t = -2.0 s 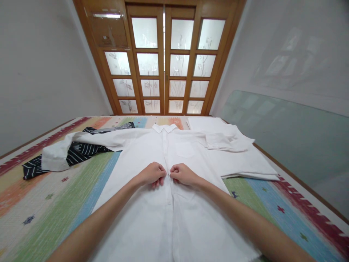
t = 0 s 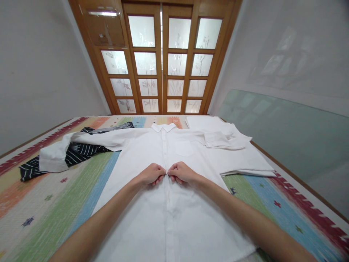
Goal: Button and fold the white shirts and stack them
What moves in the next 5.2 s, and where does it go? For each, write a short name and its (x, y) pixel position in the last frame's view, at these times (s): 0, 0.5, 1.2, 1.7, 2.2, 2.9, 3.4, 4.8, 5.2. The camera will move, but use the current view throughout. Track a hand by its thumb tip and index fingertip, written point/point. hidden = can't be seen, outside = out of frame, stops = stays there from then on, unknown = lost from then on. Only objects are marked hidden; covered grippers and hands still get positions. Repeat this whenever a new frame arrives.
left hand: (167, 173)/(161, 180) (165, 174)/(165, 179) (168, 173)/(168, 177) (166, 173)/(167, 177) (165, 173)/(166, 177) (165, 173)/(165, 175) (166, 170)/(163, 174) (165, 174)/(165, 173) (159, 170)/(164, 168)

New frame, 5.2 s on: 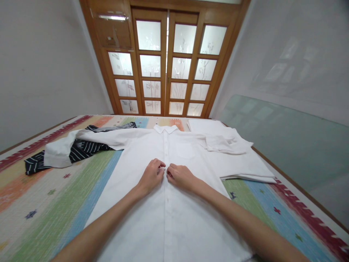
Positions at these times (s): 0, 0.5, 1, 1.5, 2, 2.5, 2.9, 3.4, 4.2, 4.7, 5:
left hand: (160, 171)/(165, 169) (163, 176)/(168, 169) (164, 193)/(165, 176) (156, 195)/(164, 187) (162, 200)/(166, 198) (167, 204)/(169, 206) (167, 203)/(165, 210) (169, 202)/(164, 209) (172, 204)/(168, 211) (167, 209)/(168, 208) (167, 209)/(168, 207)
right hand: (168, 174)/(169, 175) (166, 188)/(166, 189) (163, 210)/(171, 208) (167, 200)/(171, 203) (177, 203)/(173, 203) (178, 203)/(173, 202) (177, 203)/(173, 203) (175, 204)/(173, 206) (173, 204)/(173, 206) (171, 206)/(172, 206) (171, 206)/(172, 206)

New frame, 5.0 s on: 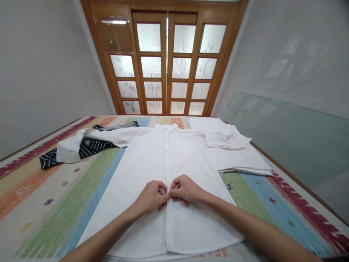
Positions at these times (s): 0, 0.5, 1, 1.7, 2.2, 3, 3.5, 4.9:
left hand: (167, 198)/(168, 196) (169, 197)/(169, 196) (168, 192)/(169, 199) (167, 193)/(168, 197) (166, 192)/(166, 196) (166, 192)/(166, 197) (167, 193)/(170, 192) (169, 208)/(175, 188)
right hand: (171, 195)/(172, 196) (171, 195)/(171, 196) (172, 194)/(172, 195) (174, 193)/(173, 195) (175, 194)/(173, 195) (173, 193)/(173, 194) (172, 193)/(172, 192) (226, 204)/(231, 202)

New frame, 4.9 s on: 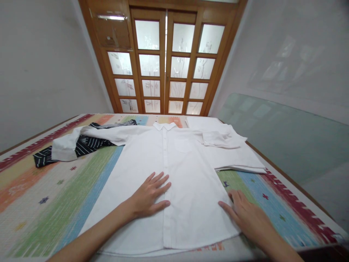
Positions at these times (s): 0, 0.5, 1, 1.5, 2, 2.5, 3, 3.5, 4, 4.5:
left hand: (167, 205)/(173, 186) (166, 221)/(174, 186) (165, 223)/(176, 192) (166, 215)/(179, 208) (172, 190)/(176, 190) (170, 165)/(168, 154) (172, 174)/(169, 156) (172, 176)/(170, 155) unknown
right hand: (221, 200)/(226, 198) (231, 210)/(228, 200) (235, 216)/(229, 204) (232, 204)/(230, 197) (191, 156)/(191, 155) (176, 142)/(177, 137) (163, 139)/(164, 134) (159, 137)/(162, 132) (165, 134)/(171, 130) (175, 133)/(177, 133)

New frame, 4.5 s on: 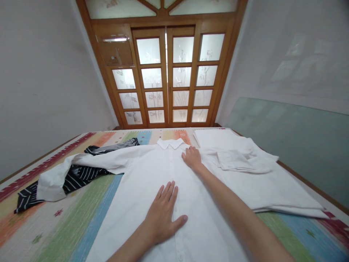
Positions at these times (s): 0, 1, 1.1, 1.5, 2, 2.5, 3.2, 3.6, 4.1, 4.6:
right hand: (183, 153)/(186, 152) (197, 151)/(199, 150) (197, 154)/(199, 151) (200, 150)/(199, 148) (199, 142)/(203, 141) (202, 143)/(202, 142) (195, 143)/(197, 145) stops

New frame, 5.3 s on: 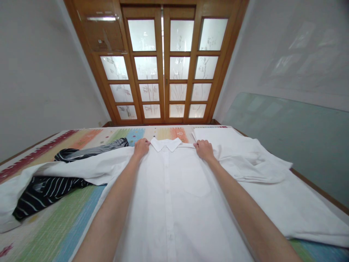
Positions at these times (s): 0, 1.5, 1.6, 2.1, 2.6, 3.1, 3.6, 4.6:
white button-up shirt: (168, 208) (171, 207) (171, 207) (171, 207) (171, 210) (171, 222) (170, 213) (169, 210)
left hand: (148, 143)/(148, 144) (161, 153)/(158, 149) (159, 154)/(160, 154) (165, 161)/(159, 155) (163, 168)/(161, 160) (190, 175)/(182, 155) (132, 147)/(131, 146) (114, 166)/(104, 158)
right hand: (195, 144)/(197, 146) (197, 146)/(196, 146) (198, 147)/(196, 146) (218, 158)/(217, 154) (237, 168)/(230, 159) (210, 139)/(206, 145) (172, 181)/(163, 173) (204, 178)/(210, 165)

